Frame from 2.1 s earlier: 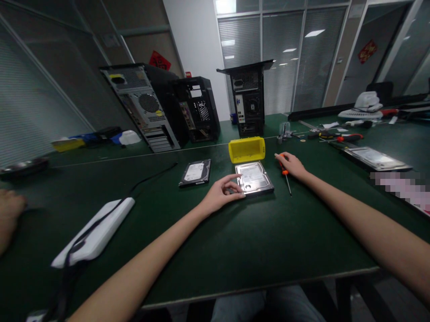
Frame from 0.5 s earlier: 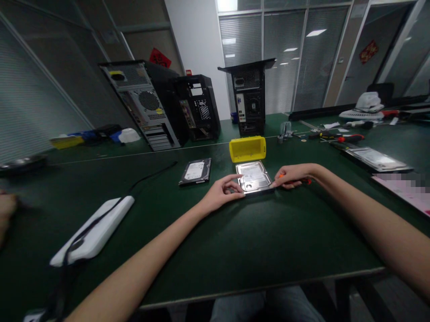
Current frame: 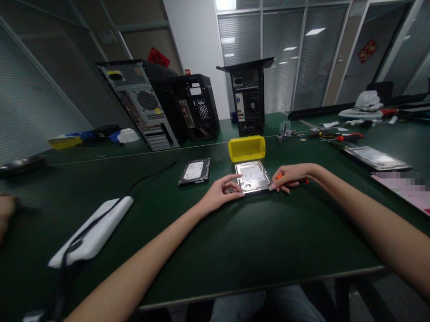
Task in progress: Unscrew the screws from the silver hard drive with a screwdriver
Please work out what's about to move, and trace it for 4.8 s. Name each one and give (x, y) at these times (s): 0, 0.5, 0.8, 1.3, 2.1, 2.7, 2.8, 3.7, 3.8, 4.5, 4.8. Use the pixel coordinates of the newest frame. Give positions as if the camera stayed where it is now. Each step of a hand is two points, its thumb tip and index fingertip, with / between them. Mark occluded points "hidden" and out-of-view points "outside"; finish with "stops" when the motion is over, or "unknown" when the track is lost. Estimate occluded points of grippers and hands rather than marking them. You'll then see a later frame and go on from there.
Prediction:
orange and black screwdriver: (302, 181) (303, 183) (303, 182) (302, 176) (241, 152) (243, 158) (248, 155) (242, 162) (240, 164) stops
right hand: (272, 188)/(280, 192) (272, 189)/(279, 192) (273, 188)/(279, 192) (277, 168)/(280, 169) (226, 115)/(227, 126) (223, 124)/(223, 134) (229, 121)/(229, 130) (229, 126)/(226, 136) (227, 129)/(224, 139) (223, 133)/(220, 143) (222, 133)/(220, 144)

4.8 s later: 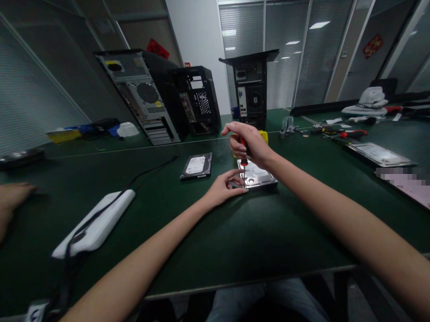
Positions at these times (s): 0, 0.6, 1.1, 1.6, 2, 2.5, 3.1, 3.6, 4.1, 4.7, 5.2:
right hand: (227, 124)/(225, 135) (228, 131)/(226, 135) (227, 130)/(225, 135) (226, 131)/(223, 136) (223, 130)/(229, 139) (217, 136)/(224, 142) stops

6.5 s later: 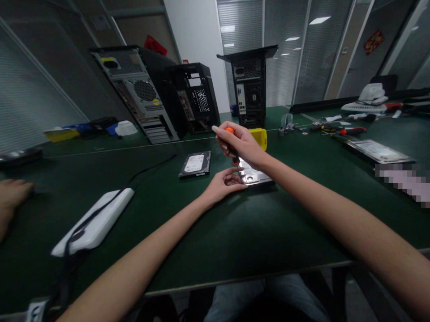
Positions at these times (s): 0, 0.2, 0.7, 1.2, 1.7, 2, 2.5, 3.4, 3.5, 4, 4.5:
right hand: (215, 129)/(221, 139) (216, 128)/(222, 139) (218, 127)/(221, 137) (217, 127)/(222, 138) (218, 128)/(222, 139) (217, 128)/(222, 139) (216, 127)/(222, 139) (210, 138)/(215, 147) (210, 140)/(215, 148) (215, 132)/(220, 142) (223, 119)/(227, 133)

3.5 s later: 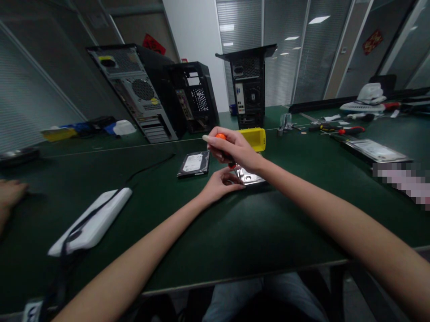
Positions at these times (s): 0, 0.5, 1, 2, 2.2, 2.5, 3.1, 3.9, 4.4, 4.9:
right hand: (207, 140)/(212, 148) (212, 132)/(218, 142) (220, 119)/(224, 133) (217, 122)/(222, 135) (216, 123)/(221, 136) (215, 123)/(221, 136) (215, 124)/(221, 137) (216, 127)/(222, 135) (217, 129)/(217, 132) (227, 120)/(221, 137)

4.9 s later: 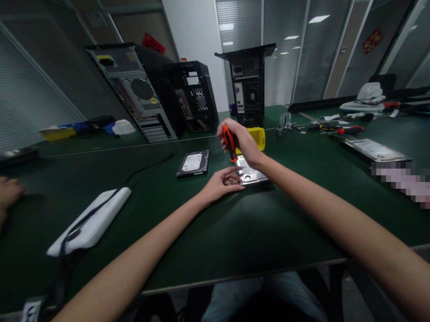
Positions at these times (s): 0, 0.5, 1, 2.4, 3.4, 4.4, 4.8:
right hand: (226, 119)/(220, 136) (217, 125)/(222, 136) (213, 130)/(223, 133) (223, 123)/(222, 136) (215, 131)/(216, 132) (221, 123)/(219, 136) (217, 128)/(216, 137)

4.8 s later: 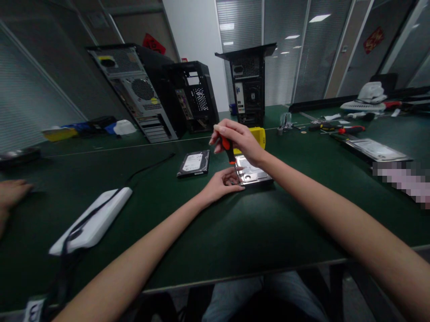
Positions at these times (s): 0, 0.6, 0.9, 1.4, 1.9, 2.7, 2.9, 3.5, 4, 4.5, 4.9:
right hand: (216, 128)/(216, 138) (217, 129)/(210, 129) (219, 127)/(223, 135) (222, 120)/(221, 136) (221, 124)/(222, 135) (215, 131)/(224, 135) (215, 131)/(225, 134) (220, 128)/(225, 141) (220, 127)/(217, 140) (221, 126)/(221, 138) (220, 124)/(218, 135)

